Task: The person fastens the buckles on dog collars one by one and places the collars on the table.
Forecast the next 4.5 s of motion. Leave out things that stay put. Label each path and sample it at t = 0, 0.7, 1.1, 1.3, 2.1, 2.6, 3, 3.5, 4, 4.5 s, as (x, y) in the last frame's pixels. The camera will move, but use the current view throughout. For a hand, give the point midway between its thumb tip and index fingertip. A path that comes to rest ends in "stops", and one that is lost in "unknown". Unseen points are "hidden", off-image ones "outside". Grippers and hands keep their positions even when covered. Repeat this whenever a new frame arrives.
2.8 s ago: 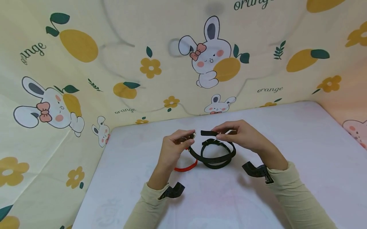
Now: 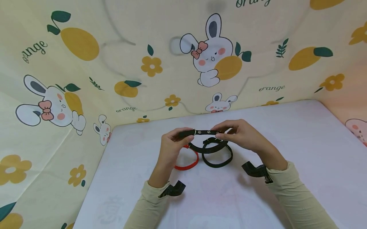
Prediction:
left hand: (196, 133) (202, 137) (203, 137) (205, 139) (202, 136) stops
right hand: (217, 134) (213, 138) (212, 138) (210, 141) (215, 135) (210, 132) (209, 135) (209, 136) (208, 137) (207, 139)

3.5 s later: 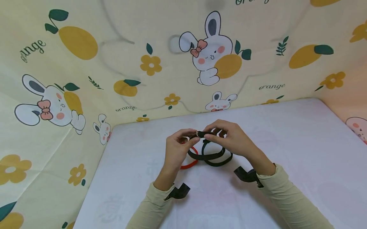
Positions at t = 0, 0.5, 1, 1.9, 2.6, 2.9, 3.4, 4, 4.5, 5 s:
black dog collar with metal buckle: (206, 145) (207, 145) (207, 144) (213, 144) (212, 142) (213, 142) (212, 144) (212, 144) (214, 142) (214, 141)

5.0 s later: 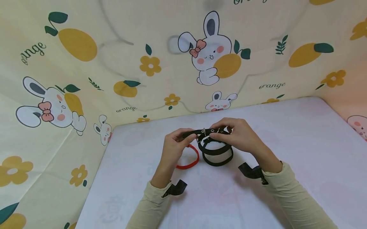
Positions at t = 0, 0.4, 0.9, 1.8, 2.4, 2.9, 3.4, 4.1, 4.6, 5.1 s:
black dog collar with metal buckle: (214, 141) (214, 142) (213, 143) (208, 141) (205, 142) (205, 141) (205, 140) (205, 138) stops
right hand: (213, 133) (213, 134) (210, 136) (212, 127) (213, 127) (213, 128) (214, 127) (216, 126) stops

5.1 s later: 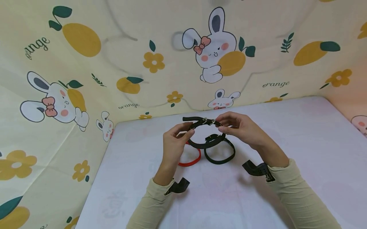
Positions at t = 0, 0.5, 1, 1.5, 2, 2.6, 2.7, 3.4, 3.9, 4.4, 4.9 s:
black dog collar with metal buckle: (206, 133) (208, 137) (206, 138) (206, 140) (207, 140) (206, 140) (206, 141) (207, 140) (205, 138) (206, 136) (210, 136)
left hand: (197, 127) (205, 133) (208, 136) (208, 135) (210, 136) (210, 136) (210, 137) (210, 136) (204, 131) (197, 127) (198, 128)
right hand: (221, 125) (215, 127) (214, 128) (215, 131) (218, 134) (218, 137) (217, 137) (217, 136) (212, 132) (217, 130) (219, 126)

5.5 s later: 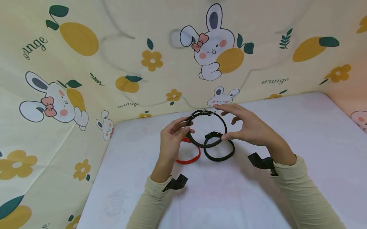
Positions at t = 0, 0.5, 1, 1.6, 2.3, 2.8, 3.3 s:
black dog collar with metal buckle: (206, 129) (206, 129) (206, 132) (205, 132) (200, 124) stops
left hand: (193, 122) (193, 122) (194, 127) (193, 133) (191, 125) stops
right hand: (221, 122) (222, 124) (222, 127) (220, 128) (213, 121) (211, 119) (209, 122)

